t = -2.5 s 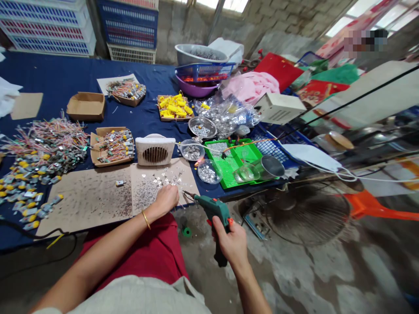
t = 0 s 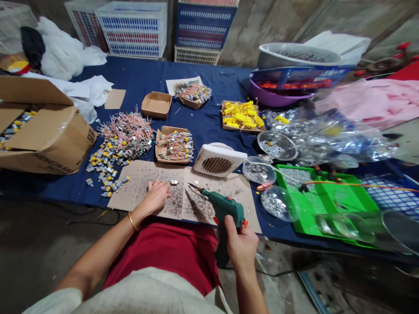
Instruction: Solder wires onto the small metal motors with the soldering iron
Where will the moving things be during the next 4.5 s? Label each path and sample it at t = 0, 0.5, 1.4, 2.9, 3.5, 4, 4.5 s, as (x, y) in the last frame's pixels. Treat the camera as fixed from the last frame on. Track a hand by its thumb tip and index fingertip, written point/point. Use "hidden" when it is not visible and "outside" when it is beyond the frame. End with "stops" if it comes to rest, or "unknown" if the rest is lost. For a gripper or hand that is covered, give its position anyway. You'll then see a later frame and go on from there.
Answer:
green soldering gun: (226, 209) (217, 208) (196, 188) (199, 203) (193, 211) (213, 217) (217, 216)
left hand: (169, 194)/(168, 196) (165, 184)/(168, 185) (166, 181)/(168, 183) (166, 183)/(168, 185) stops
right hand: (225, 215)/(222, 228) (214, 213)/(215, 229) (191, 192)/(197, 207) (195, 209)/(199, 224) (187, 217)/(188, 212) (208, 221)/(206, 223) (215, 221)/(209, 227)

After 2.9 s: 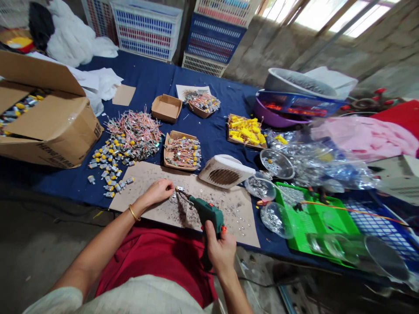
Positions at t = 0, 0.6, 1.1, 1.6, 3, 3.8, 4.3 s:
green soldering gun: (209, 215) (203, 223) (222, 229) (226, 229) (219, 204) (212, 198) (211, 199)
right hand: (207, 221)/(207, 236) (198, 228)/(197, 222) (217, 234)/(213, 235) (225, 235)/(215, 239) (216, 209)/(220, 226) (208, 201)/(217, 218) (208, 203)/(217, 216)

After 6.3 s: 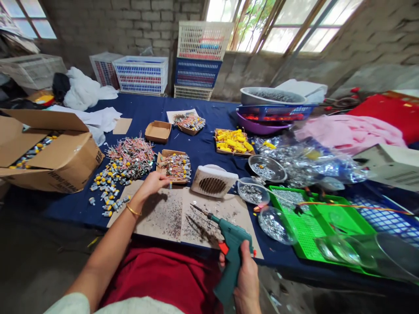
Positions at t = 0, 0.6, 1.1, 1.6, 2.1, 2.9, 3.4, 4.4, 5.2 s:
green soldering gun: (234, 239) (241, 234) (249, 237) (257, 239) (232, 231) (228, 220) (226, 225) (227, 237) (274, 275)
thin wire lead with small component: hidden hidden hidden (153, 148) (152, 194) (200, 227) (200, 227) (198, 234) (209, 226)
left hand: (170, 181)/(170, 185) (158, 158)/(158, 159) (144, 143)/(146, 144) (151, 148)/(153, 148) (151, 198)/(148, 196) (202, 225)/(195, 228) (202, 226)/(197, 229) (200, 233)/(199, 234) (206, 228)/(206, 233)

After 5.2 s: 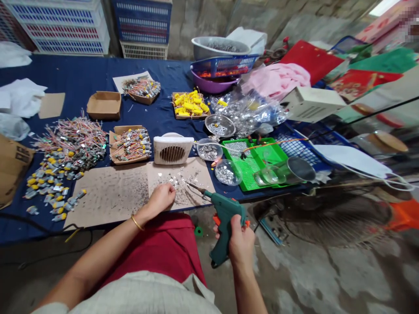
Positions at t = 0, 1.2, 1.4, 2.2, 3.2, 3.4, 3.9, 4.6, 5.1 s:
green soldering gun: (226, 209) (211, 211) (211, 211) (196, 209) (203, 212) (203, 210) (202, 209) (194, 208) (206, 212)
thin wire lead with small component: (176, 188) (171, 194) (174, 195) (163, 197) (172, 193) stops
left hand: (173, 192)/(174, 195) (167, 195)/(167, 197) (170, 197)/(169, 198) (159, 198)/(159, 201) (166, 192)/(167, 195) stops
right hand: (233, 212)/(217, 215) (211, 214)/(209, 230) (210, 215)/(208, 230) (189, 216)/(190, 217) (201, 217)/(200, 220) (200, 214)/(200, 218) (199, 213)/(198, 214) (190, 214)/(191, 210) (203, 218)/(202, 221)

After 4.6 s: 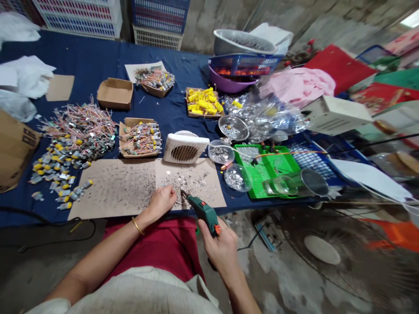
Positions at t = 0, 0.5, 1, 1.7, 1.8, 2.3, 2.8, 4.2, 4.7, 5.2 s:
green soldering gun: (206, 214) (219, 219) (219, 219) (223, 215) (221, 207) hidden hidden (250, 231) (244, 232) (253, 233)
thin wire lead with small component: (178, 194) (178, 193) (178, 193) (176, 191) (175, 191) (180, 192) (187, 199) (204, 199) stops
left hand: (172, 193)/(173, 195) (172, 193)/(173, 196) (172, 194)/(173, 195) (175, 194)/(175, 195) (175, 194)/(175, 193) (182, 195)/(178, 192) (189, 201)/(189, 204) (202, 201)/(203, 204) stops
right hand: (202, 220)/(201, 215) (216, 226)/(212, 228) (215, 226)/(212, 226) (224, 216)/(217, 224) (227, 208)/(216, 213) unknown

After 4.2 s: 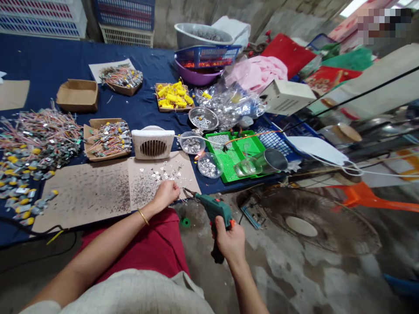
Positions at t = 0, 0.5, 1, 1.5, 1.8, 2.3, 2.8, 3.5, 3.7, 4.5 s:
green soldering gun: (217, 210) (211, 212) (218, 211) (219, 210) (219, 210) (208, 195) (160, 181) (166, 184) (168, 183) (161, 187)
small metal motor: hidden hidden hidden hidden hidden hidden (26, 191) (116, 176) (117, 179) (117, 180)
thin wire lead with small component: (181, 189) (182, 190) (183, 188) (182, 188) (182, 189) (128, 189) (121, 195) stops
left hand: (177, 190)/(179, 193) (177, 191)/(179, 193) (177, 191)/(179, 194) (177, 191)/(179, 194) (178, 191)/(179, 194) (125, 183)/(125, 184) (67, 185)/(66, 176) (115, 181)/(122, 179) (112, 184)/(119, 179) (113, 192)/(115, 195)
right hand: (215, 215)/(215, 229) (206, 216)/(207, 225) (216, 215)/(215, 229) (216, 214)/(215, 227) (216, 214)/(214, 227) (203, 197)/(199, 201) (154, 181)/(158, 190) (162, 188)/(163, 196) (164, 188)/(165, 195) (157, 191)/(160, 202)

